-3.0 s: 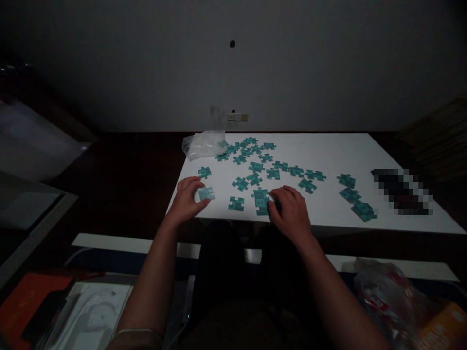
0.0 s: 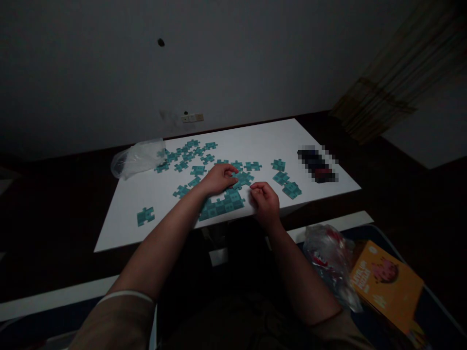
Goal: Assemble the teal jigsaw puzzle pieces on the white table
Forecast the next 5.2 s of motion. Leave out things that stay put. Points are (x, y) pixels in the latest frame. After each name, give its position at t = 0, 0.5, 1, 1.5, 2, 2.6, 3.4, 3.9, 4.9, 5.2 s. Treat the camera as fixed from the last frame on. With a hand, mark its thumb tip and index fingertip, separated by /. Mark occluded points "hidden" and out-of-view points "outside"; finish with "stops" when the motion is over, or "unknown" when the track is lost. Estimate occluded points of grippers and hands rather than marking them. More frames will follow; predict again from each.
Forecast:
teal puzzle piece: (239, 179) (237, 182) (245, 188) (240, 192) (240, 195) (239, 194) (246, 193) (248, 201) (252, 194) (248, 194)
left hand: (237, 181)/(238, 175) (236, 180)/(237, 175) (239, 209)/(236, 190) (239, 214)/(236, 194) (237, 214)/(232, 195) (237, 215)/(232, 196) (236, 215)/(236, 197) (237, 211)/(235, 194) (236, 214)/(235, 196) (234, 218)/(234, 200)
right hand: (251, 190)/(252, 190) (252, 189)/(252, 186) (249, 186)/(248, 179) (246, 186)/(244, 181) (245, 189)/(246, 185) (246, 190)/(240, 184) (246, 199)/(244, 186) (250, 201)/(246, 194) (251, 192)/(254, 188) (243, 193)/(243, 188)

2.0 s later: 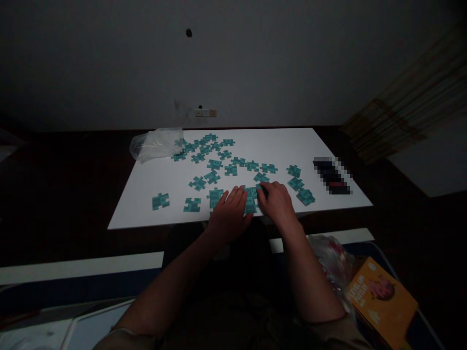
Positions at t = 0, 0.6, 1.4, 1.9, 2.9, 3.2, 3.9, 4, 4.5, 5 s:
teal puzzle piece: (252, 193) (253, 193) (260, 192) (262, 201) (265, 195) (261, 194) (250, 192) (236, 194) (180, 182) (178, 182)
left hand: (249, 212)/(246, 193) (249, 212)/(246, 193) (249, 213)/(249, 195) (250, 209)/(249, 192) (248, 212)/(249, 194) (246, 215)/(248, 198) (248, 208)/(249, 187) (237, 203)/(239, 191) (171, 177)/(172, 171) (152, 157)/(153, 156)
right hand: (260, 189)/(260, 184) (261, 190)/(255, 183) (260, 198)/(259, 185) (265, 201)/(261, 193) (268, 192)/(269, 189) (259, 192)/(258, 188) (251, 192)/(255, 189) (238, 196)/(241, 193) (246, 189)/(246, 188) (249, 188)/(248, 187)

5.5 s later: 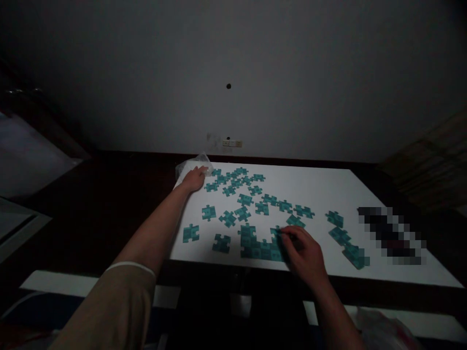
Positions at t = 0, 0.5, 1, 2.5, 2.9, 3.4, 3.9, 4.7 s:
clear plastic bag: (196, 168) (211, 174) (191, 174) stops
teal puzzle piece: hidden hidden hidden (234, 182) (243, 188) (248, 206) hidden hidden
teal puzzle piece: (222, 243) (222, 243) (222, 243) (222, 243) (222, 243) (222, 243) (226, 238) (229, 221)
left hand: (203, 175)/(207, 169) (222, 183)/(227, 178) (201, 185)/(205, 177) (235, 186)/(236, 177) (242, 191)/(242, 177) (245, 215)/(245, 200) (229, 235)/(228, 223) (231, 229)/(220, 227)

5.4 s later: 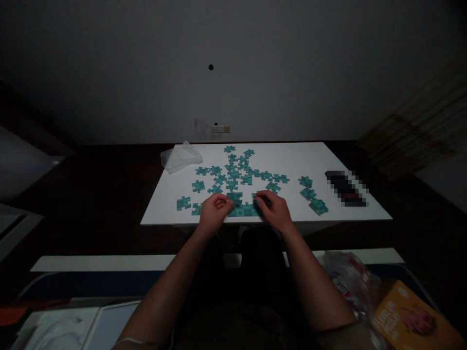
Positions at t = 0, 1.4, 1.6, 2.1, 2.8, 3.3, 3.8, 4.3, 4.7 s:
teal puzzle piece: (277, 178) (267, 164) (266, 166) stops
left hand: (238, 202)/(227, 202) (258, 228)/(262, 208) (262, 228)/(266, 208) stops
right hand: (257, 199)/(254, 198) (271, 162)/(264, 160) (270, 163)/(262, 161) (268, 163)/(262, 162) stops

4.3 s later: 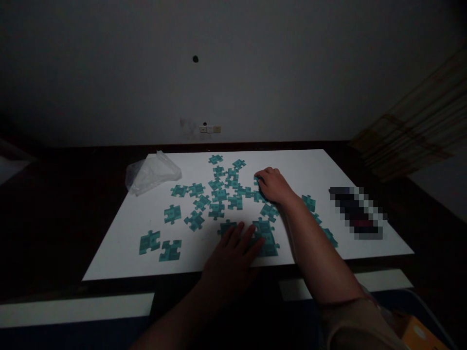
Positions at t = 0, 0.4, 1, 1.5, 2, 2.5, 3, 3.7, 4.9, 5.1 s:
right hand: (259, 180)/(253, 176) (259, 180)/(255, 176) (264, 177)/(257, 174) (273, 175)/(271, 178) (274, 180)/(271, 185) (271, 181)/(268, 183) (265, 182)/(262, 182) stops

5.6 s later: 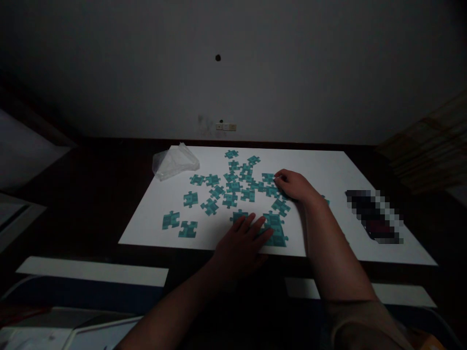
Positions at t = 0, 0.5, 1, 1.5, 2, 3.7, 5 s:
left hand: (266, 258)/(272, 232) (266, 259)/(274, 232) (183, 236)/(182, 221) (182, 239)/(177, 214) (180, 239)/(175, 209) unknown

